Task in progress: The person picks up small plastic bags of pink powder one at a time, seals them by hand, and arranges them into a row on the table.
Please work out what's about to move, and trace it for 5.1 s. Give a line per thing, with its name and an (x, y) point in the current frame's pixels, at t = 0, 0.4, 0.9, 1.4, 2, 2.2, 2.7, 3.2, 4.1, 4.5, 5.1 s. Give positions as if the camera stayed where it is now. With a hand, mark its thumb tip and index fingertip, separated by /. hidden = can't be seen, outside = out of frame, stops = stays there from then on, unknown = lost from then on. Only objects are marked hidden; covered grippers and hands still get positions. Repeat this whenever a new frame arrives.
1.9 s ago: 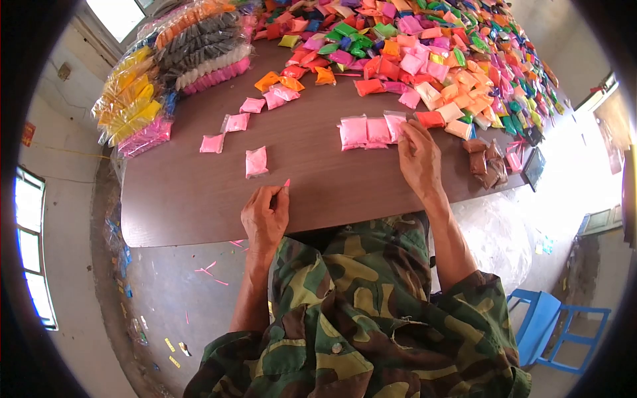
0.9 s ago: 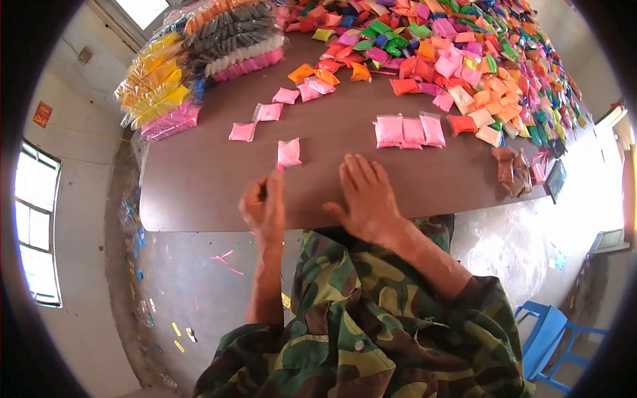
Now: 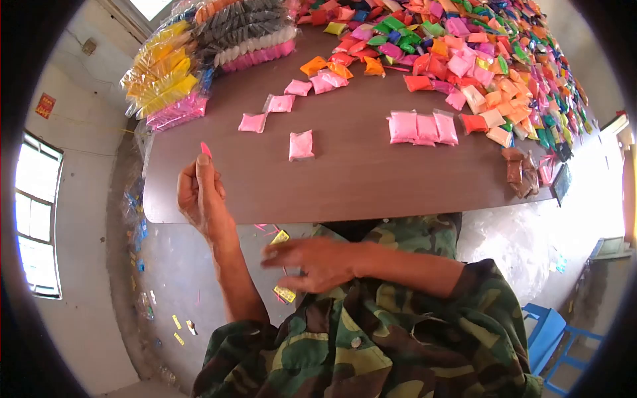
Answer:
small pink hand tool: (206, 150) (211, 155) (220, 162) (259, 166) (318, 170) (324, 172) (344, 165) (353, 158) (328, 161) (337, 176) (352, 183)
small bag of pink powder: (301, 145) (301, 145) (300, 146) (329, 161) (356, 173) (355, 172) (356, 173) (356, 172) (362, 172) (364, 175) (363, 184)
left hand: (202, 155)/(211, 165) (205, 157)/(214, 172) (216, 166)/(224, 177) (253, 168)/(258, 178) (313, 174)/(312, 180) (320, 176)/(316, 181) (341, 164)/(335, 167) (349, 157)/(342, 156) (323, 164)/(317, 166) (332, 183)/(328, 181) (347, 186)/(344, 186)
right hand: (283, 286)/(270, 265) (284, 262)/(273, 229) (304, 166)/(299, 150) (332, 190)/(325, 165) (353, 216)/(355, 176) (353, 214)/(355, 175) (355, 211)/(356, 174) (354, 210)/(358, 172) (361, 206)/(362, 177) (362, 207)/(359, 182) (365, 200)/(368, 185)

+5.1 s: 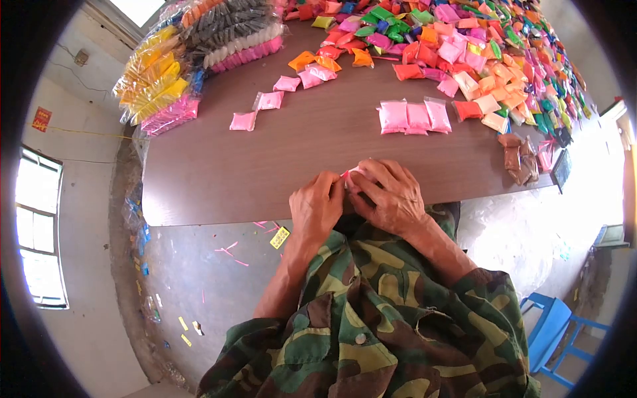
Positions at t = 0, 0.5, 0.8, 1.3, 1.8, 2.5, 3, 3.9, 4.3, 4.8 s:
small pink hand tool: (343, 176) (338, 171) (342, 181) (340, 174) (350, 184) (351, 180) (352, 174) (337, 164) (341, 171) (346, 173)
left hand: (338, 180)/(335, 180) (334, 176)/(329, 181) (339, 183)/(333, 185) (335, 181)/(330, 184) (347, 188)/(340, 188) (348, 183)/(342, 186) (347, 176)/(341, 178) (332, 167)/(327, 169) (338, 176)/(332, 177) (340, 175)/(332, 180)

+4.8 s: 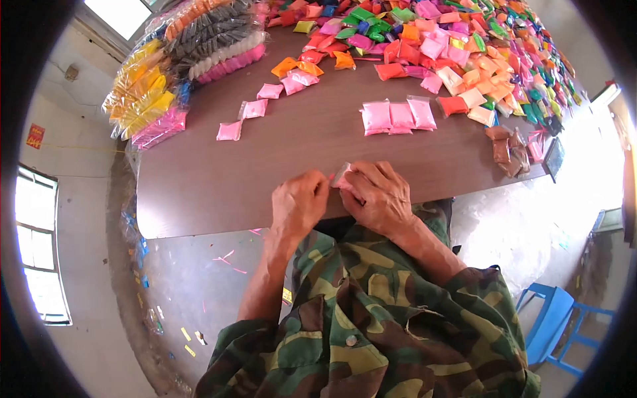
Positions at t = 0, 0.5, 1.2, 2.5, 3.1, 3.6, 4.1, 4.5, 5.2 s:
small pink hand tool: (331, 177) (281, 170) (281, 169) (277, 163) (253, 142) (331, 162) (322, 168) (323, 169) (331, 171)
small bag of pink powder: (344, 178) (404, 156) (431, 145) stops
small bag of pink powder: (229, 130) (229, 130) (229, 130) (229, 130) (283, 157) (331, 182) (345, 184) (352, 180) (351, 177)
left hand: (325, 179)/(318, 185) (279, 174)/(276, 179) (280, 173)/(276, 179) (274, 170)/(271, 173) (248, 131)/(246, 139) (326, 166)/(322, 164) (317, 171)/(321, 177) (319, 173)/(321, 179) (326, 176)/(324, 180)
right hand: (351, 190)/(350, 181) (403, 163)/(403, 154) (427, 149)/(432, 141) (435, 153)/(445, 139) (450, 153)/(455, 141) (349, 191)/(344, 176) (351, 180)/(354, 173) (354, 170)/(361, 164) (355, 199)/(352, 177)

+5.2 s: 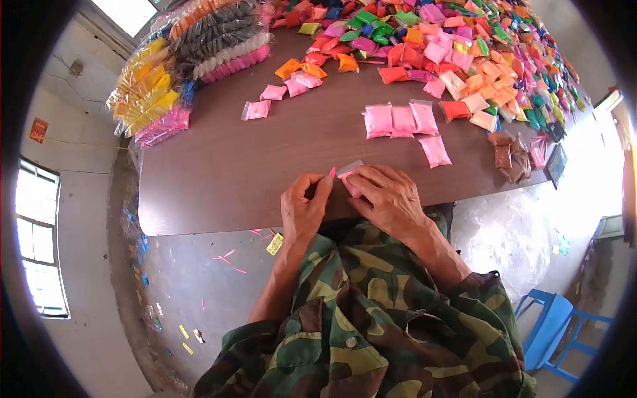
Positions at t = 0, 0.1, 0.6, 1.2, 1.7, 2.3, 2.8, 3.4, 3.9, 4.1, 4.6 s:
small pink hand tool: (332, 173) (334, 172) (342, 176) (350, 162) (356, 151) (357, 153) (346, 148) (337, 167) (342, 177) (345, 178) (343, 170)
left hand: (327, 178)/(325, 182) (328, 178)/(324, 180) (335, 176)/(330, 174) (351, 165)/(345, 165) (352, 153)/(346, 156) (355, 155)/(347, 157) (344, 148)/(336, 150) (330, 170)/(325, 170) (339, 183)/(334, 183) (337, 181)/(334, 180) (338, 174)/(334, 173)

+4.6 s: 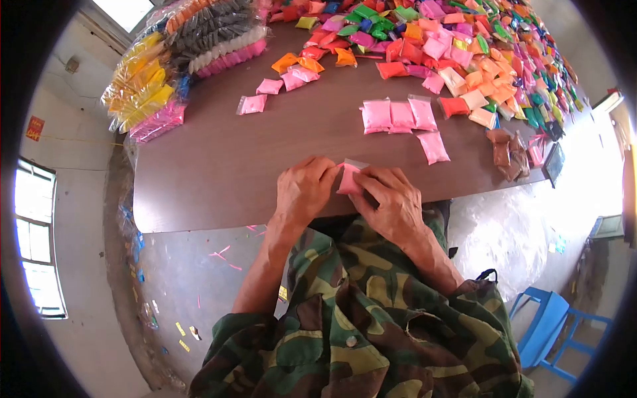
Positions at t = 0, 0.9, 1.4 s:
small pink hand tool: (340, 165) (327, 167) (315, 176)
left hand: (335, 169)/(331, 168) (318, 173)/(316, 172) (311, 183)/(307, 185)

